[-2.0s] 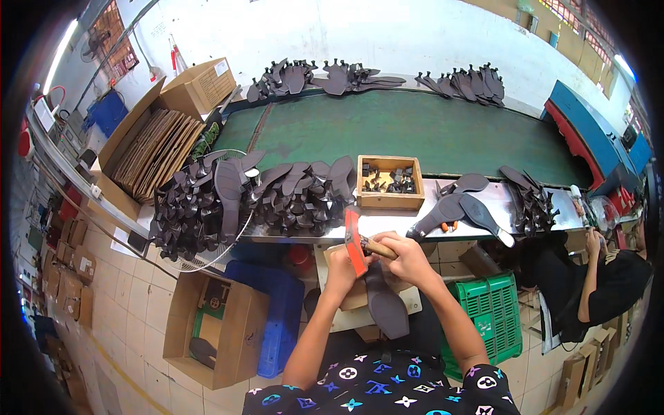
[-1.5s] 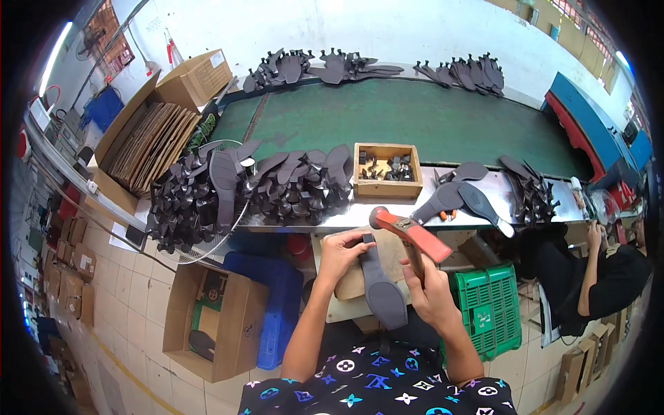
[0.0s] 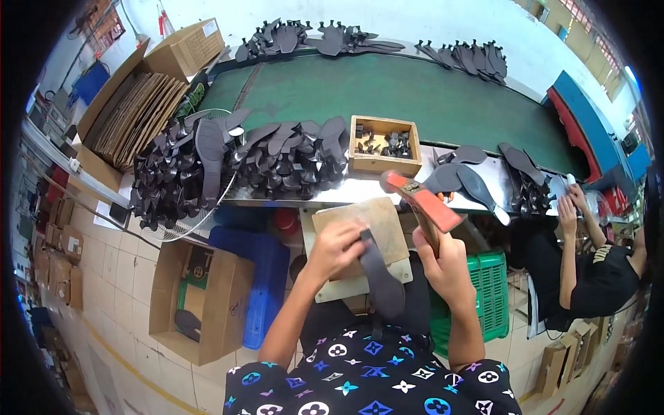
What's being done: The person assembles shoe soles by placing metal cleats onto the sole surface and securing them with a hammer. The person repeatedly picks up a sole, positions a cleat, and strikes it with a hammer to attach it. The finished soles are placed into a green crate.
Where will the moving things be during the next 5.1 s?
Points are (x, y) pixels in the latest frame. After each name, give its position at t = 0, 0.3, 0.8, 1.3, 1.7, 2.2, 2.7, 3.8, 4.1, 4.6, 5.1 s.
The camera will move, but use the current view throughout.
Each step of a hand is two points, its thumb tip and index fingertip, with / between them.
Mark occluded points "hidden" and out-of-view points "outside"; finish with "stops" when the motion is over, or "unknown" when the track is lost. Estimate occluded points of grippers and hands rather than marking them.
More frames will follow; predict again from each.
red-headed hammer with wooden handle: (427, 220) (375, 237) (376, 242) (376, 242) (376, 242) (376, 242) (376, 242) (391, 248) (430, 274) (439, 281) (476, 245)
dark gray heeled shoe sole: (381, 277) (391, 337) (398, 340) (266, 110) (243, 115) hidden hidden hidden hidden hidden hidden
dark gray heeled shoe sole: (439, 181) (439, 181) (439, 181) (439, 181) (439, 181) (438, 178) (424, 179) (353, 235) (381, 264) (378, 254) (378, 254)
dark shoe sole with white end: (479, 192) (479, 192) (479, 192) (479, 192) (479, 192) (479, 192) (466, 187) (502, 179) stops
small black heel cleat: (365, 234) (394, 290) (408, 293) hidden hidden hidden hidden hidden hidden hidden hidden
left hand: (366, 245)/(365, 232) (397, 307)/(401, 306) (403, 306)/(411, 298) (258, 121)/(243, 125) (266, 135)/(247, 121) (378, 193)/(379, 163) (384, 189)/(386, 171) (299, 150)/(306, 144) (356, 205)/(359, 202) (365, 153)/(364, 145) (405, 164)/(403, 153)
right hand: (414, 237)/(418, 228) (387, 244)/(382, 225) (419, 292)/(401, 281) (474, 244)/(469, 231) (416, 209)/(423, 199) (382, 193)/(397, 181) (474, 208)/(480, 196) (396, 261)/(409, 263) (424, 280)/(427, 287) (420, 280)/(422, 276) (449, 243)/(445, 238)

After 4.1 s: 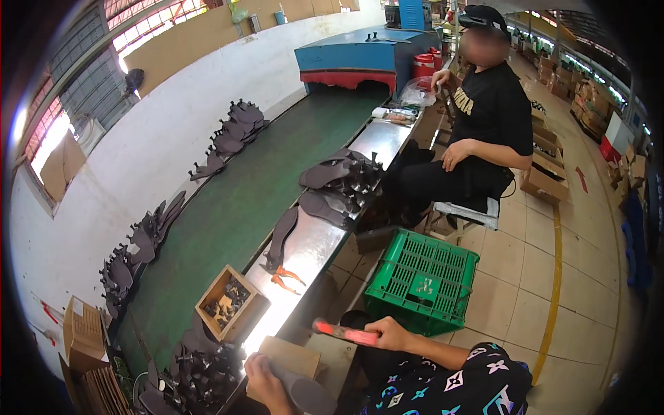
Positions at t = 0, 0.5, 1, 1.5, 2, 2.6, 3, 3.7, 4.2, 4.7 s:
red-headed hammer with wooden handle: (355, 335) (364, 334) (335, 308) (304, 345) (272, 334) (266, 357) (265, 357) (269, 364) (313, 346) (284, 367)
dark gray heeled shoe sole: (301, 389) (287, 390) (287, 390) (287, 390) (301, 384) (318, 382) (318, 382) (316, 384) (319, 381) outside
small black heel cleat: hidden hidden (239, 315) (287, 375) (273, 356) hidden hidden (269, 360) (271, 359) (321, 396)
left hand: (258, 363)/(258, 359) (234, 312)/(228, 306) (237, 323)/(231, 314) (288, 382)/(274, 375) (261, 363)/(243, 360) (276, 364)/(265, 358) (276, 364)/(264, 357) (275, 366)/(263, 357) (289, 366)/(263, 355) (332, 406)/(333, 399)
right hand: (356, 343)/(368, 339) (354, 347)/(353, 342) (319, 330)/(317, 327) (298, 380)/(290, 368) (280, 359)/(278, 354) (279, 356)/(265, 355) (277, 359)/(263, 356) (289, 374)/(284, 362) (305, 372)/(292, 362) (298, 369)/(282, 358)

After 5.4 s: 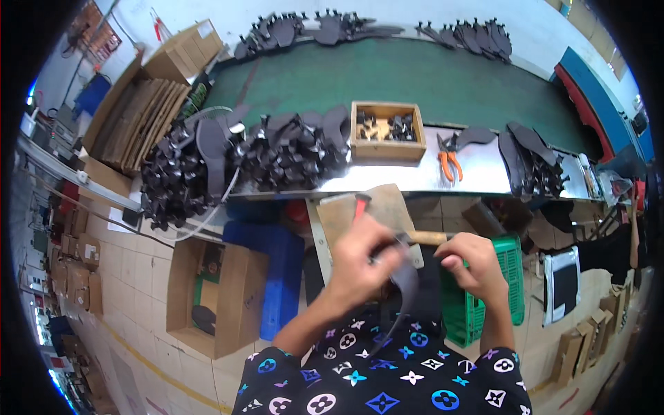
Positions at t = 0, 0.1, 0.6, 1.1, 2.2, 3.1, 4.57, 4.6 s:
red-headed hammer with wooden handle: (399, 238) (399, 238) (399, 238) (399, 238) (455, 298) (449, 264) (406, 181) (399, 178)
dark gray heeled shoe sole: (402, 290) (399, 196) (320, 121) (318, 126) hidden hidden hidden hidden
dark gray heeled shoe sole: (471, 137) (471, 137) (471, 137) (479, 136) (370, 252) (355, 242) (369, 246) (369, 246)
small black heel cleat: hidden hidden hidden hidden hidden (367, 119) (382, 191) (378, 188)
left hand: (398, 250)/(390, 248) (354, 170)/(340, 173) (323, 128)/(310, 121) (330, 125)/(314, 114) (382, 194)/(376, 170) (371, 120)/(369, 111) (373, 196)/(364, 182) (372, 196)/(364, 183)
right hand: (442, 265)/(443, 258) (469, 239)/(462, 240) (476, 228)/(469, 233) (453, 129)/(456, 129) (446, 301)/(452, 307) (440, 272)/(443, 278) (389, 200)/(390, 190) (387, 199)/(387, 188)

